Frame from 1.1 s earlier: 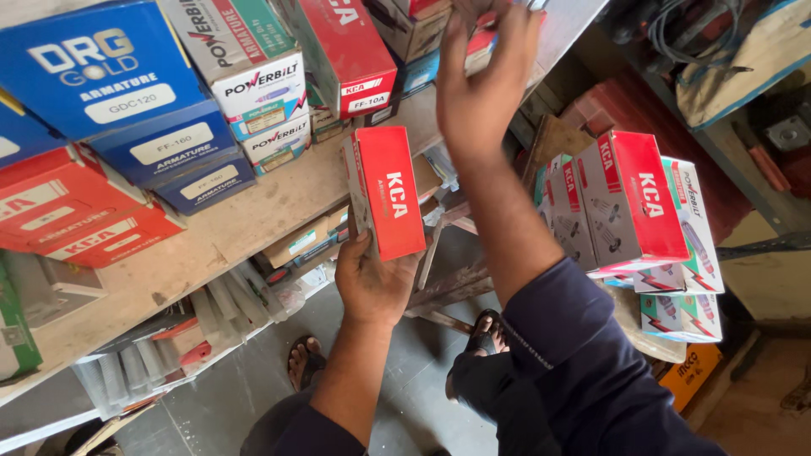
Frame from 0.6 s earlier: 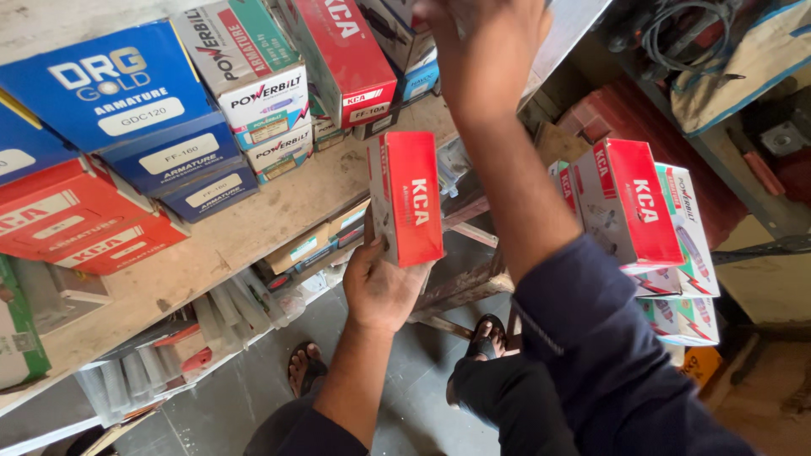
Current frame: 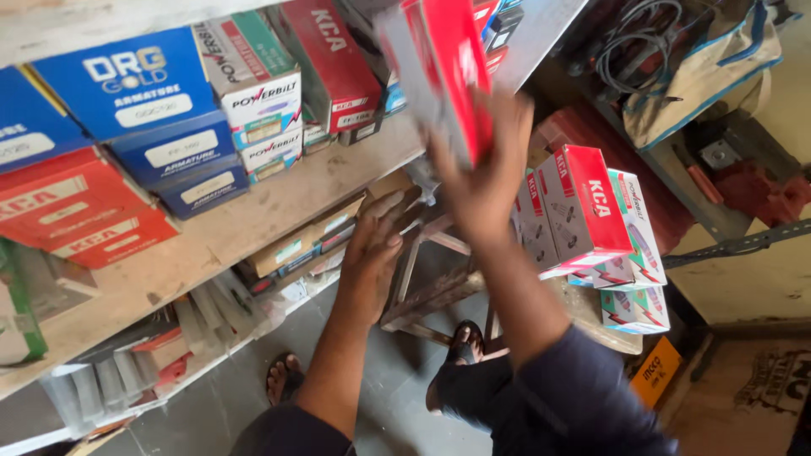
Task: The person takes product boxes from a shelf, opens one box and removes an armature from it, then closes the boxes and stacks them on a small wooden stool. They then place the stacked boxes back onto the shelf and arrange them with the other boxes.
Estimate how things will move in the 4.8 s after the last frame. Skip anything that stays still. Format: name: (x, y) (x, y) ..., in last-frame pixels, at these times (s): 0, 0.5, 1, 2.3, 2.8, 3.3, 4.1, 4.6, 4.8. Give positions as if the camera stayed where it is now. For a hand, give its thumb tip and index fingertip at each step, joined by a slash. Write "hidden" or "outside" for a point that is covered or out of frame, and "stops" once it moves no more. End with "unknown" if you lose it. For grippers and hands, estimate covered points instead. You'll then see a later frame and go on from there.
small red and white KCA box: (437, 73) (433, 5) hidden (480, 45) (495, 208) (473, 231) (421, 3) (415, 1) outside
small red and white KCA box: (395, 29) (395, 29) (395, 29) (409, 57) (426, 259) (418, 261) hidden hidden hidden
left hand: (394, 242)/(400, 198) (399, 261)/(405, 234) (401, 261)/(403, 239) (393, 241)/(394, 206) (436, 281)/(433, 254) (450, 283)/(454, 282) (395, 249)/(390, 215) (387, 251)/(393, 210) (383, 251)/(390, 211)
right hand: (429, 133)/(473, 99) (404, 37)/outside (399, 1)/outside (441, 76)/(519, 25) (519, 260)/(521, 225) (486, 277)/(504, 237) (394, 20)/outside (389, 3)/outside (364, 40)/(391, 13)

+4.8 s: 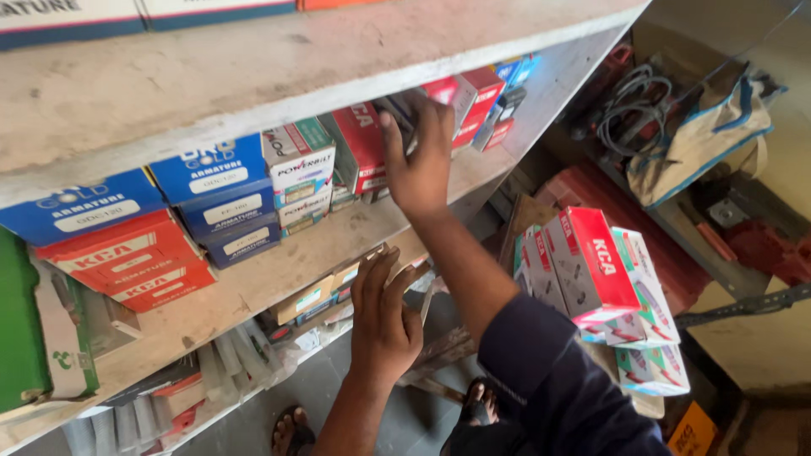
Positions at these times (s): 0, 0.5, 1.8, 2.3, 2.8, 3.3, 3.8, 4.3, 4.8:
stack of two red and white KCA boxes: (580, 266) (580, 266) (580, 266) (601, 277) (585, 267) (450, 153) (408, 120) (405, 114) (381, 104)
left hand: (400, 304)/(408, 268) (393, 305)/(406, 273) (421, 309)/(421, 287) (515, 358)/(507, 303) (482, 335)/(489, 291) (432, 319)/(426, 275) (407, 319)/(405, 278) (404, 319)/(409, 286) (409, 318)/(411, 283)
right hand: (389, 120)/(412, 99) (343, 187)/(358, 133) (405, 404)/(454, 328) (557, 316)/(650, 283) (553, 298)/(594, 285) (434, 201)/(470, 176) (383, 133)/(484, 102) (398, 148)/(434, 127) (391, 164)/(426, 165)

